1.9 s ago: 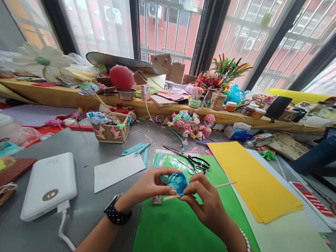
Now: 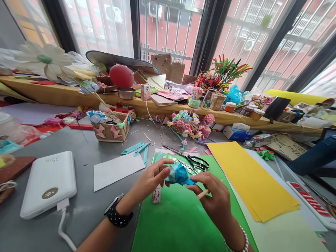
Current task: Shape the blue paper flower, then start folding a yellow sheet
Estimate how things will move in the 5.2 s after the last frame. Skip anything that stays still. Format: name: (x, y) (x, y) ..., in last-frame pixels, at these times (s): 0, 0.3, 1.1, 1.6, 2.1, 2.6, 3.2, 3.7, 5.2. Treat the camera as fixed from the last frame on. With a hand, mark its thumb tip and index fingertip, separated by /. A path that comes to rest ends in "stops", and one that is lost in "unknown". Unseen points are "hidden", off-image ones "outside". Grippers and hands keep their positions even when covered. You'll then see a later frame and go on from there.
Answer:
blue paper flower: (180, 174) (187, 179) (188, 180) (189, 183) (181, 199) (182, 209) (183, 208) (183, 203) (185, 193)
thin wooden stick: (209, 190) (212, 190) (209, 206) (208, 207) (206, 192) (205, 196) (206, 199) (205, 196) (206, 190)
left hand: (172, 168)/(176, 164) (180, 179)/(178, 168) (182, 186)/(185, 189) (184, 191)/(188, 192) (182, 187)/(183, 192) (184, 194)/(182, 195) (185, 194)/(181, 195) (182, 189)/(177, 193) (178, 185)/(182, 187)
right hand: (190, 185)/(191, 182) (196, 180)/(196, 184) (190, 191)/(191, 197) (188, 194)/(190, 201) (191, 190)/(183, 185) (186, 194)/(187, 192) (188, 191)/(187, 193) (189, 188)/(186, 190) (191, 184)/(185, 184)

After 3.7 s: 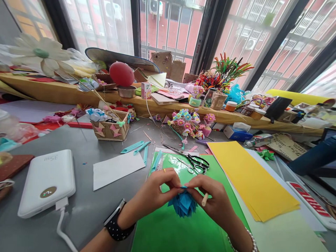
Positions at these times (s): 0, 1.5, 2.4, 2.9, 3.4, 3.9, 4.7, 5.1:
blue paper flower: (184, 203) (185, 193) (183, 197) (184, 199) (184, 198) (183, 196) (180, 197) (185, 184)
thin wooden stick: (206, 196) (207, 190) (205, 194) (207, 195) (211, 196) (207, 192) (204, 191) (212, 187)
left hand: (183, 188)/(177, 193) (179, 185)/(183, 187) (178, 183)/(181, 188) (179, 186)/(181, 192) (180, 187)/(181, 188) (178, 183)/(181, 188) (178, 184)/(182, 188) (180, 188)/(179, 163)
right hand: (190, 188)/(186, 190) (192, 183)/(185, 184) (191, 185)/(186, 186) (190, 188)/(186, 191) (192, 185)/(187, 187) (190, 185)/(186, 187) (189, 188)/(183, 186) (197, 179)/(195, 180)

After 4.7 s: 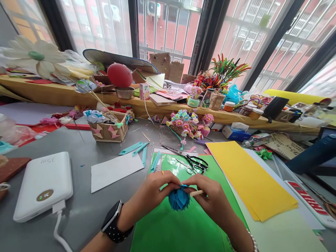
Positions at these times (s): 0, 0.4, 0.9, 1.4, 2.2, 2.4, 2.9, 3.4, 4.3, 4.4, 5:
blue paper flower: (179, 198) (183, 185) (182, 185) (181, 185) (178, 182) (181, 183) (181, 182) (183, 184) (185, 182) (184, 182) (182, 184)
thin wooden stick: (202, 191) (210, 188) (211, 189) (210, 189) (206, 193) (212, 193) (211, 192) (211, 188) (209, 189) (208, 188) (208, 186)
left hand: (177, 185)/(180, 189) (179, 189)/(177, 164) (183, 198)/(181, 178) (184, 198)/(181, 178) (182, 190)/(178, 175) (181, 189)/(177, 176) (183, 192)/(181, 174) (180, 185)/(182, 176) (181, 178)/(181, 176) (180, 179)/(178, 178) (188, 197)/(182, 177)
right hand: (188, 188)/(182, 186) (196, 180)/(193, 180) (194, 182)/(189, 179) (193, 182)/(190, 180) (189, 187)/(183, 175) (194, 185)/(186, 174) (194, 179)/(190, 179) (196, 180)/(190, 181) (195, 179)/(192, 183) (194, 180)/(192, 183) (196, 180)/(187, 176)

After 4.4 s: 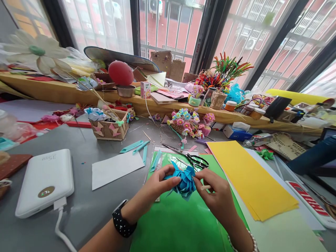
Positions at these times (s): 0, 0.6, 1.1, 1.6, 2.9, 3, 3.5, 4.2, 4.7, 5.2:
blue paper flower: (185, 181) (182, 183) (182, 182) (182, 187) (181, 173) (180, 174) (178, 178) (178, 184) (179, 186) (179, 178)
thin wooden stick: (208, 187) (208, 186) (204, 188) (212, 187) (210, 203) (209, 204) (204, 198) (207, 195) (207, 199) (204, 195)
left hand: (181, 178)/(179, 177) (188, 196)/(183, 176) (189, 193)/(182, 175) (178, 182)/(177, 170) (173, 176)/(181, 166) (174, 176)/(181, 165) (173, 176)/(182, 170) (173, 183)/(184, 175) (173, 186)/(184, 173) (184, 200)/(184, 167)
right hand: (195, 179)/(192, 182) (196, 179)/(188, 175) (197, 179)/(187, 174) (195, 184)/(187, 177) (193, 188)/(189, 187) (194, 187)/(188, 187) (184, 190)/(184, 193) (186, 195)/(190, 195) (190, 191)/(189, 198) (191, 187)/(187, 190)

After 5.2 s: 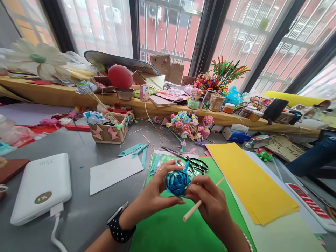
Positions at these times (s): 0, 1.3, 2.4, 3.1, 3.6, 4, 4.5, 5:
blue paper flower: (178, 182) (179, 178) (183, 187) (183, 186) (179, 178) (181, 180) (182, 184) (182, 185)
thin wooden stick: (203, 200) (209, 201) (211, 217) (214, 221) (205, 209) (208, 203) (210, 202) (211, 197)
left hand: (183, 205)/(183, 170) (182, 190)/(184, 168) (178, 204)/(188, 173) (180, 202)/(188, 172) (182, 195)/(183, 166) (185, 197)/(185, 170) (182, 200)/(186, 174) (182, 201)/(187, 175)
right hand: (190, 191)/(187, 194) (188, 191)/(191, 188) (191, 201)/(188, 201) (188, 198)/(188, 206) (185, 195)/(189, 198) (186, 194)/(186, 196) (185, 193)/(186, 199) (185, 192)/(189, 199)

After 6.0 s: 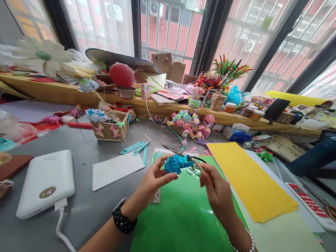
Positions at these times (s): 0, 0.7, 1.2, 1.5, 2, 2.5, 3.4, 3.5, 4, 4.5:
blue paper flower: (176, 165) (179, 172) (179, 172) (180, 174) (185, 170) (183, 172) (182, 173) (182, 173) (184, 178) (184, 181)
thin wooden stick: (204, 172) (204, 186) (204, 186) (204, 187) (209, 184) (210, 185) (210, 187) (210, 187) (211, 192) (211, 196)
left hand: (179, 173)/(174, 157) (181, 184)/(183, 164) (181, 185)/(184, 164) (183, 186)/(185, 166) (180, 180)/(182, 175) (180, 182)/(181, 183) (178, 181)/(179, 183) (178, 181)/(180, 184) (179, 180)/(179, 183) (179, 182)/(182, 187)
right hand: (203, 173)/(196, 169) (188, 184)/(187, 181) (188, 186)/(187, 183) (187, 187)/(188, 188) (190, 179)/(187, 182) (187, 181)/(183, 184) (186, 182)/(182, 183) (186, 182)/(181, 183) (184, 184)/(182, 187) (183, 182)/(187, 190)

